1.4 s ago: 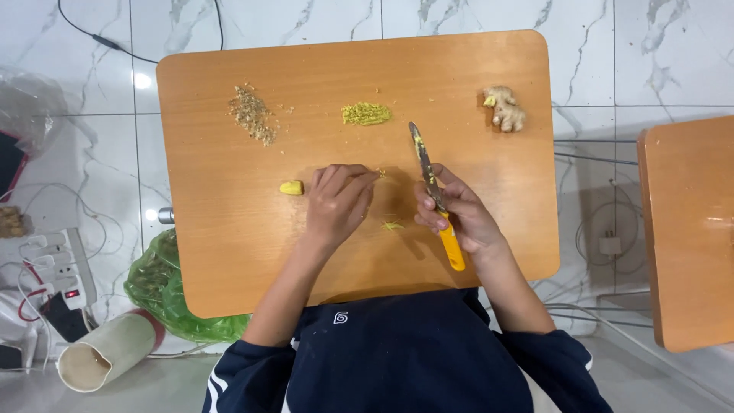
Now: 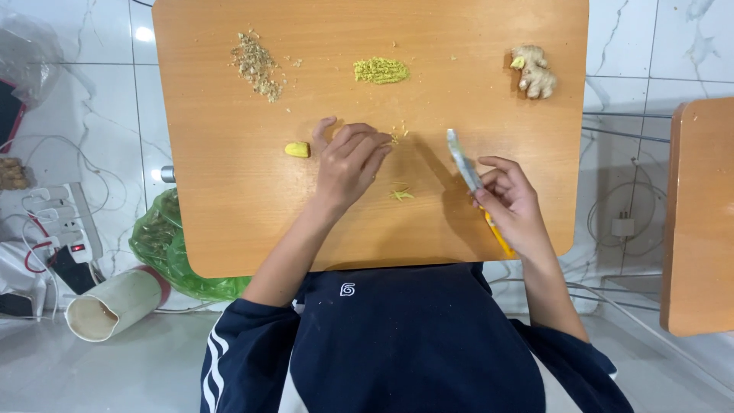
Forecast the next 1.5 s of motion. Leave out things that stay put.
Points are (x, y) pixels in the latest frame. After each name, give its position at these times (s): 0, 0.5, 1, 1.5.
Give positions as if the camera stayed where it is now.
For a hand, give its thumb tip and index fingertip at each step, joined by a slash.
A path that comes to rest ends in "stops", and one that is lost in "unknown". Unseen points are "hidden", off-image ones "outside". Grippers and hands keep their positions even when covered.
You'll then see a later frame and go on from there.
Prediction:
knife with yellow handle: (479, 193) (468, 199) (477, 188) (442, 153)
left hand: (391, 147)/(392, 140) (368, 145)/(379, 139) (384, 179)/(381, 176) (358, 175)/(358, 171)
right hand: (478, 194)/(483, 159) (464, 193)/(461, 192) (472, 185)/(479, 188) (438, 149)/(434, 148)

